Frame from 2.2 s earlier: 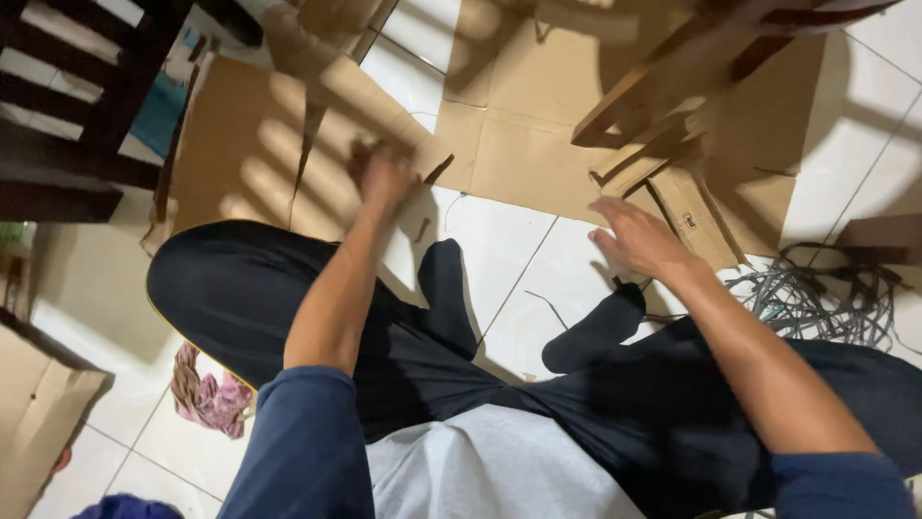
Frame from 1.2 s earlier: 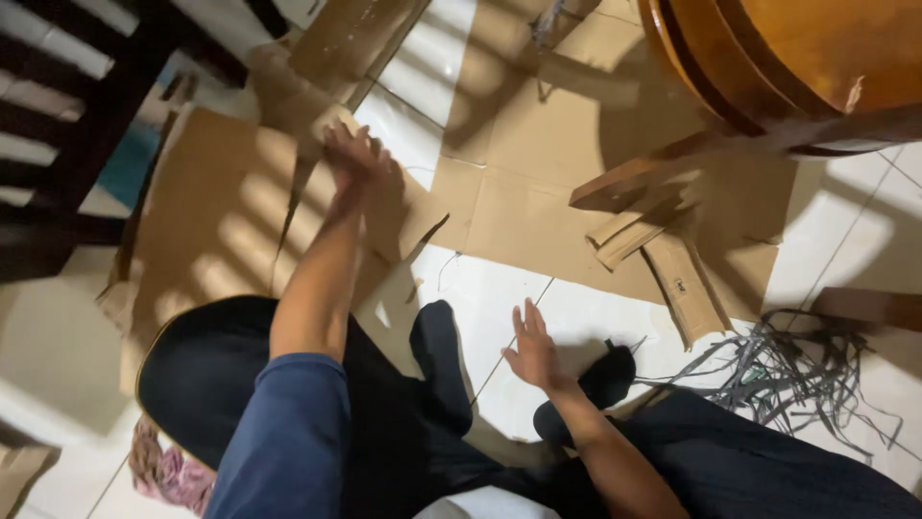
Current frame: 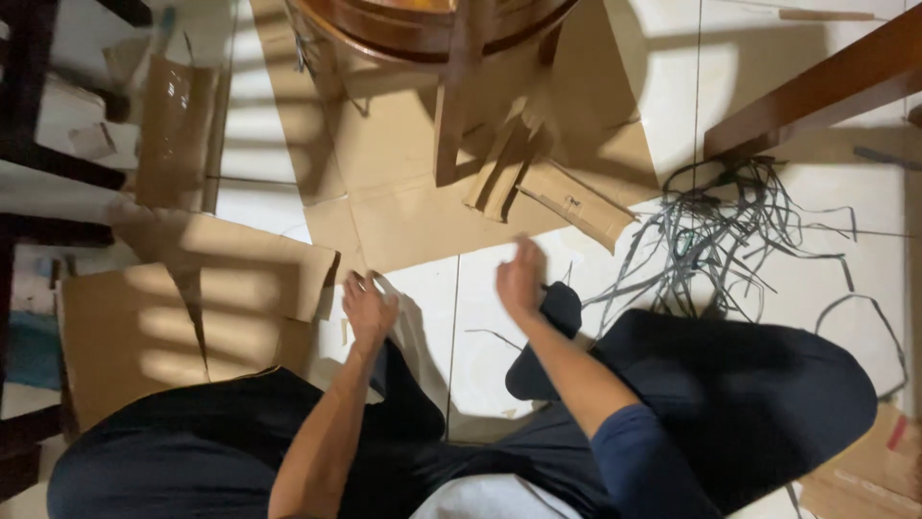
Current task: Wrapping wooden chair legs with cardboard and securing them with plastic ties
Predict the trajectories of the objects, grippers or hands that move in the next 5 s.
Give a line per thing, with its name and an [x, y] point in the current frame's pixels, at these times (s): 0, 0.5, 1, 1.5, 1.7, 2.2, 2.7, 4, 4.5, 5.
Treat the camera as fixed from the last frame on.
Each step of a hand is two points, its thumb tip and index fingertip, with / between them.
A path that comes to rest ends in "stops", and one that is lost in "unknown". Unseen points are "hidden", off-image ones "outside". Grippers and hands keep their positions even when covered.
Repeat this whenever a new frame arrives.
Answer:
large slit cardboard sheet: [199, 317] [199, 317] [199, 317] [194, 294] [170, 291] [104, 328] [185, 299] [21, 338] stops
wide creased cardboard strip: [576, 205] [576, 205] [576, 205] [576, 205] [576, 205] [576, 205] [554, 214] outside outside outside
left hand: [397, 298]/[369, 271] [415, 308]/[390, 286] [328, 302]/[312, 327] [267, 328]/[293, 337] [237, 325]/[252, 327] [119, 338]/[144, 331] [279, 305]/[294, 310] outside outside outside
right hand: [504, 268]/[514, 240] [536, 247]/[558, 223] [483, 282]/[495, 254] [463, 279]/[469, 255] [463, 275]/[469, 253] [527, 215]/[538, 197] [542, 224]/[556, 213] outside outside outside

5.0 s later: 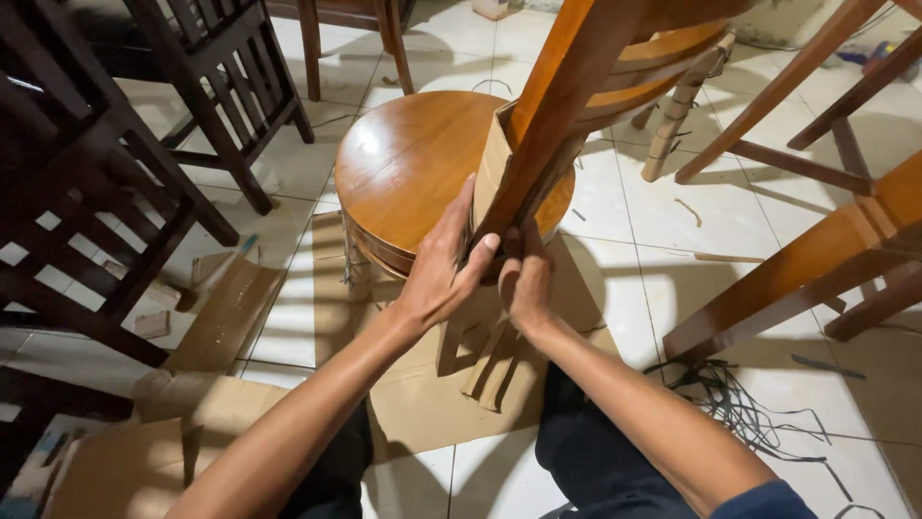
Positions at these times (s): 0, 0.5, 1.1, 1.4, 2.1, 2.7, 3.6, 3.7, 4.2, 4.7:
wide creased cardboard strip: [497, 176] [490, 163] [503, 154] [503, 157] [498, 154] [510, 161] [519, 166] [515, 167] [514, 169] [527, 169]
left hand: [493, 240]/[478, 177] [506, 233]/[466, 166] [512, 221]/[484, 167] [517, 217]/[492, 174] [509, 224]/[496, 196] [511, 237]/[470, 181] [493, 259]/[481, 187] [500, 257]/[483, 192] [471, 251]/[474, 185] [519, 229]/[502, 173]
right hand: [510, 253]/[509, 228] [491, 260]/[487, 244] [490, 181]/[514, 136] [487, 186]/[510, 164] [479, 178]/[507, 132] [484, 191]/[492, 198] [519, 184]/[518, 167] [509, 187]/[507, 183] [483, 177]/[491, 211] [497, 178]/[537, 142]

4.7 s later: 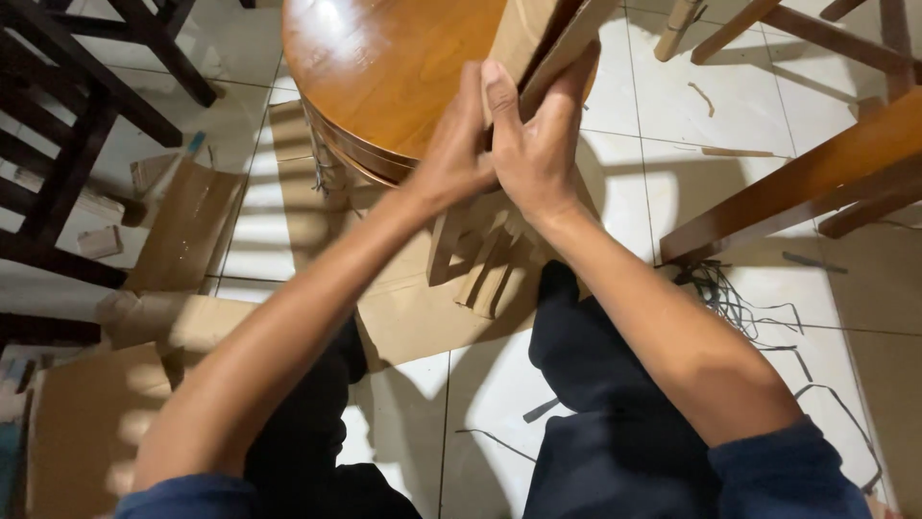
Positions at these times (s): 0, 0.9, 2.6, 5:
wide creased cardboard strip: [530, 58] [518, 59] [491, 73] hidden
left hand: [515, 140]/[496, 66] [517, 119]/[495, 74] [435, 64]/[475, 43] unknown
right hand: [490, 70]/[545, 16] [471, 79]/[522, 12] [485, 44]/[525, 25] [655, 319]/[656, 314]

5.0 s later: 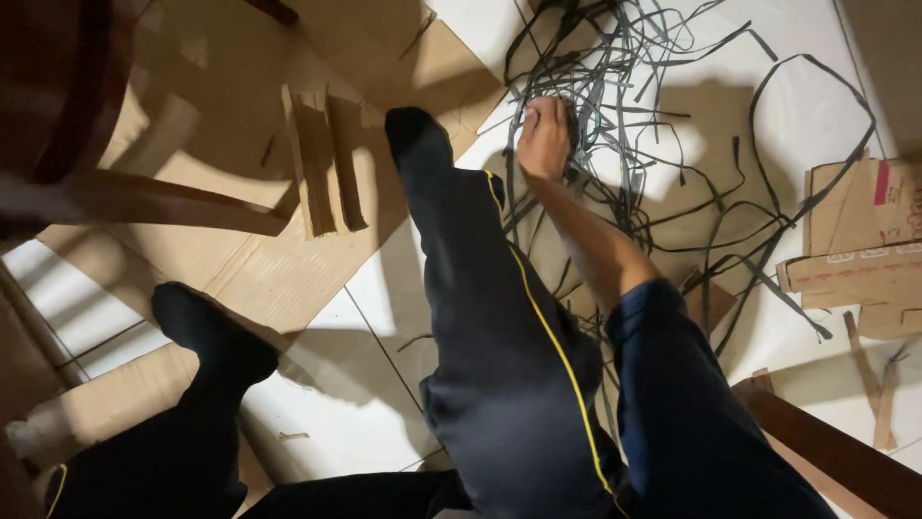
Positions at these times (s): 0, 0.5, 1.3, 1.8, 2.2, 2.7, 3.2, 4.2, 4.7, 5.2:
grey plastic tie: hidden [520, 88] outside outside outside outside outside outside outside outside
right hand: [532, 114]/[529, 107] [528, 93]/[522, 90] outside unknown

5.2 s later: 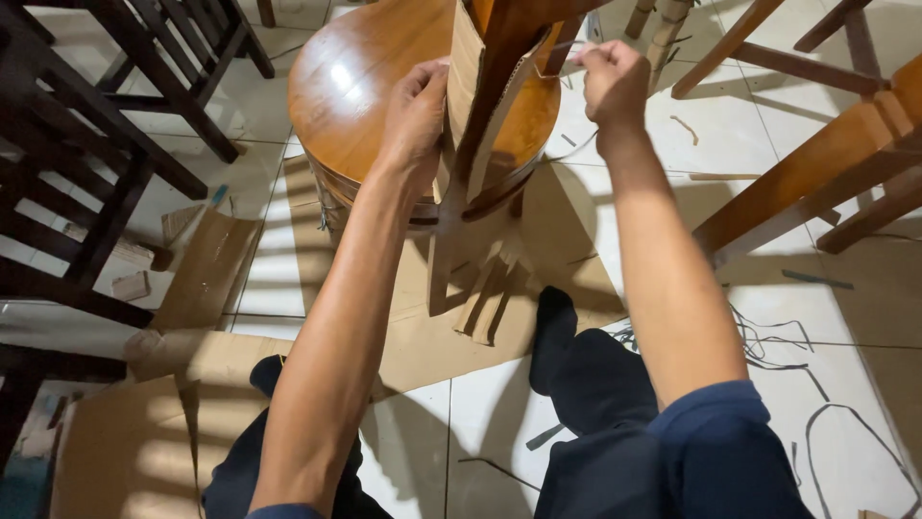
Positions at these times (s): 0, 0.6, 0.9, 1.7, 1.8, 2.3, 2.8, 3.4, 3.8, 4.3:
grey plastic tie: [555, 49] [427, 54] [419, 87] [465, 93] [474, 89] [481, 86] [482, 100] [498, 98] [496, 95] [472, 86]
left hand: [449, 68]/[463, 70] [452, 50]/[465, 61] [453, 73]/[451, 61] [465, 125]/[474, 100] [465, 119]/[481, 96] [495, 157]/[507, 143] [536, 110]/[528, 92] [487, 90]/[496, 137] [477, 98]/[490, 103] [416, 93]/[429, 97]
right hand: [572, 47]/[563, 53] [524, 74]/[513, 75] [530, 85]/[531, 95] [535, 105]/[525, 98] [530, 111]/[515, 93] [488, 104]/[495, 84] [499, 122]/[479, 115] [490, 108]/[504, 110] [492, 108]/[505, 110] [525, 88]/[533, 84]

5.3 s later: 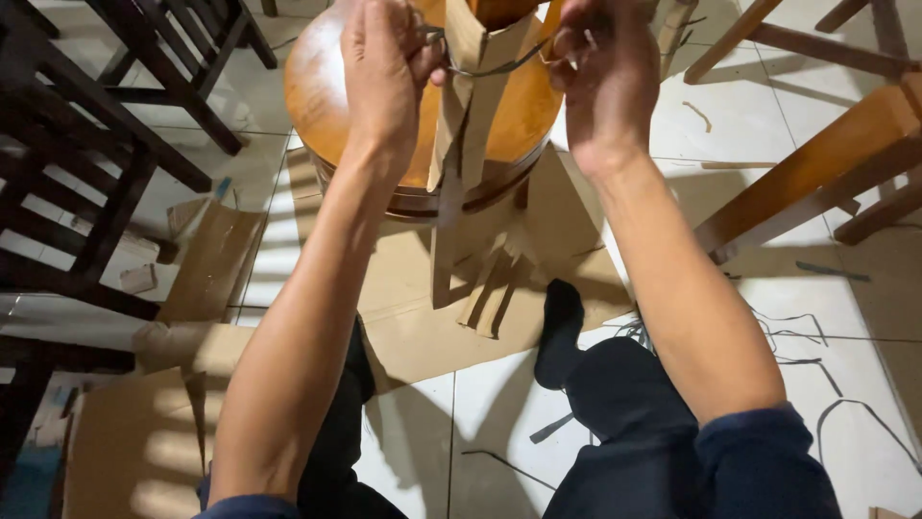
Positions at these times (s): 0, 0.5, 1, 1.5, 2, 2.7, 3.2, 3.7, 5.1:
left hand: outside/[405, 34] [404, 21]/[412, 38] [402, 24]/[408, 37] [403, 24]/[407, 38] [409, 24]/[412, 35] [404, 24]/[408, 41] [402, 24]/[405, 40] [400, 33]/[401, 48] [456, 59]/[449, 62]
right hand: [625, 9]/[586, 13] [519, 104]/[511, 70] [521, 81]/[522, 65] [527, 86]/[526, 78] [520, 90]/[523, 74] [519, 91]/[522, 77] [504, 87]/[518, 73] [495, 81]/[521, 63] [526, 76]/[546, 67]

